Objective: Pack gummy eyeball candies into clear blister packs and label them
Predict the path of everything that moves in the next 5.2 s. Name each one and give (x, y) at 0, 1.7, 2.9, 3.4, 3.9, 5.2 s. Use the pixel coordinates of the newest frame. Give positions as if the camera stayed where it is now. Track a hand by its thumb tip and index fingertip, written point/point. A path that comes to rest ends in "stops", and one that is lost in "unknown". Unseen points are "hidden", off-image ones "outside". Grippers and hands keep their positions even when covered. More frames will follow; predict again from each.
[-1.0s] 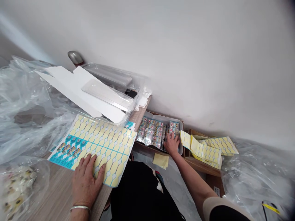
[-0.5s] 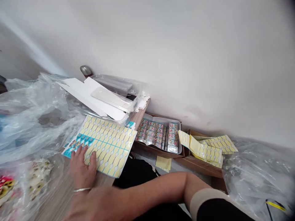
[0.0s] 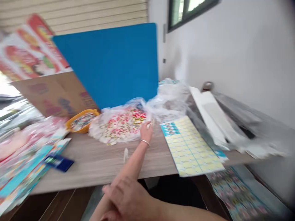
white cardboard box blank / folded tray: (213, 118) (209, 107) (89, 161) (102, 163) (100, 165) (95, 162)
left hand: (151, 125)/(151, 122) (149, 121)/(149, 122) (92, 173)/(87, 170) (84, 167)/(92, 166) (102, 191)/(108, 188) (105, 175)/(106, 178)
right hand: (106, 208)/(111, 179) (213, 118)/(213, 120) (130, 162)/(127, 160) (125, 158)/(118, 162) (121, 165)/(118, 167) (117, 173)/(105, 171)

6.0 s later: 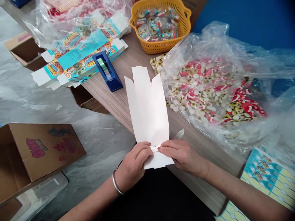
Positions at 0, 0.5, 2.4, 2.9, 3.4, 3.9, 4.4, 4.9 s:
white cardboard box blank / folded tray: (147, 115) (147, 111) (142, 118) (130, 138) (176, 160) (146, 116) (150, 120) (149, 117)
left hand: (148, 158)/(154, 156) (145, 153)/(150, 155) (136, 158)/(144, 157) unknown
right hand: (166, 151)/(160, 154) (165, 154)/(159, 159) (134, 150)/(138, 135) (142, 112)/(112, 88) (195, 141)/(196, 144) (179, 124)/(173, 117) (157, 139)/(160, 141) (154, 139)/(155, 138)

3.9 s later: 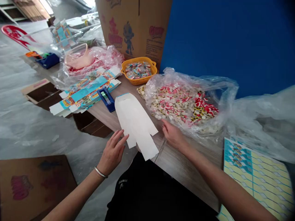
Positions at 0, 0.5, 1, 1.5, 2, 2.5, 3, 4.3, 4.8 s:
white cardboard box blank / folded tray: (136, 124) (139, 126) (139, 125) (138, 125) (137, 122) (136, 119) (138, 122) (144, 124) (144, 167)
left hand: (122, 145)/(129, 135) (134, 142)/(133, 145) (141, 141)/(142, 143) (143, 142)/(143, 147) (142, 153)/(145, 148) (140, 146)/(141, 141) (143, 152)/(146, 152) (143, 150)/(144, 149) (112, 177)/(120, 179)
right hand: (161, 127)/(157, 123) (147, 142)/(150, 143) (146, 143)/(146, 143) (153, 147)/(143, 144) (152, 148)/(148, 149) (152, 143)/(151, 148) (151, 145)/(152, 147) (147, 153)/(147, 153) (139, 139)/(132, 134)

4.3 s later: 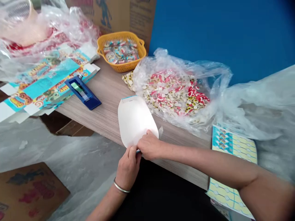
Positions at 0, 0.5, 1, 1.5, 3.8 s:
white cardboard box blank / folded tray: (136, 123) (144, 180) (167, 148) (165, 149) (170, 146)
orange plastic basket of candy packs: (122, 52) (122, 52) (122, 52) (122, 52) (204, 126)
left hand: (138, 152)/(139, 150) (105, 189)/(115, 189) (138, 140)/(132, 119) unknown
right hand: (143, 152)/(142, 152) (133, 146)/(123, 140) (174, 135)/(171, 137) (155, 133)/(149, 120) outside/(260, 173)

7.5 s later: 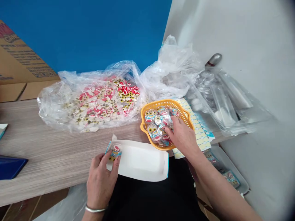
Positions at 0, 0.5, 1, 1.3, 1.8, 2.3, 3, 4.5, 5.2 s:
clear gummy candy blister pack: hidden hidden (154, 130) (155, 131) (119, 153) (116, 154) (114, 153) hidden hidden
clear gummy candy blister pack: hidden hidden hidden hidden hidden hidden (154, 133) (113, 151) (115, 152)
left hand: (117, 157)/(111, 151) (119, 156)/(114, 149) (118, 156)/(115, 148) (119, 155)/(115, 149) (113, 162)/(111, 148) (117, 160)/(112, 147) (118, 156)/(113, 147) (117, 156)/(115, 145) (117, 157)/(115, 146)
right hand: (167, 127)/(172, 120) (162, 126)/(159, 122) (153, 132)/(154, 127) (155, 131)/(158, 130) (118, 155)/(121, 148) (122, 154)/(120, 145) (153, 131)/(154, 127) (126, 144)/(123, 144) (158, 128)/(159, 128)

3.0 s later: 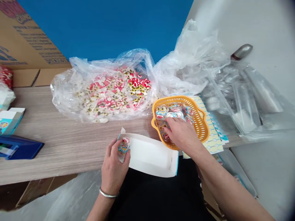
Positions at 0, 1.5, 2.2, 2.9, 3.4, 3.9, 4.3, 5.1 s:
white cardboard box blank / folded tray: (148, 154) (144, 156) (149, 154) (150, 154) (144, 155) (147, 144) stops
orange plastic basket of candy packs: (180, 122) (180, 122) (180, 122) (180, 122) (179, 122) (183, 113) stops
clear gummy candy blister pack: (165, 130) (123, 145) (124, 145) hidden hidden hidden hidden hidden
clear gummy candy blister pack: hidden hidden (169, 134) (122, 147) (121, 147) (123, 142) (124, 142) (122, 142)
left hand: (127, 150)/(122, 141) (126, 149)/(124, 139) (126, 151)/(125, 139) (127, 156)/(122, 138) (123, 152)/(122, 138) (126, 146)/(119, 134) (129, 147)/(122, 133) (126, 142)/(121, 134)
right hand: (164, 128)/(166, 124) (137, 140)/(134, 139) (173, 126)/(174, 126) (126, 146)/(129, 140) (163, 149)/(162, 141) (191, 139)/(188, 134) (182, 100)/(182, 102) (167, 112)/(170, 112)

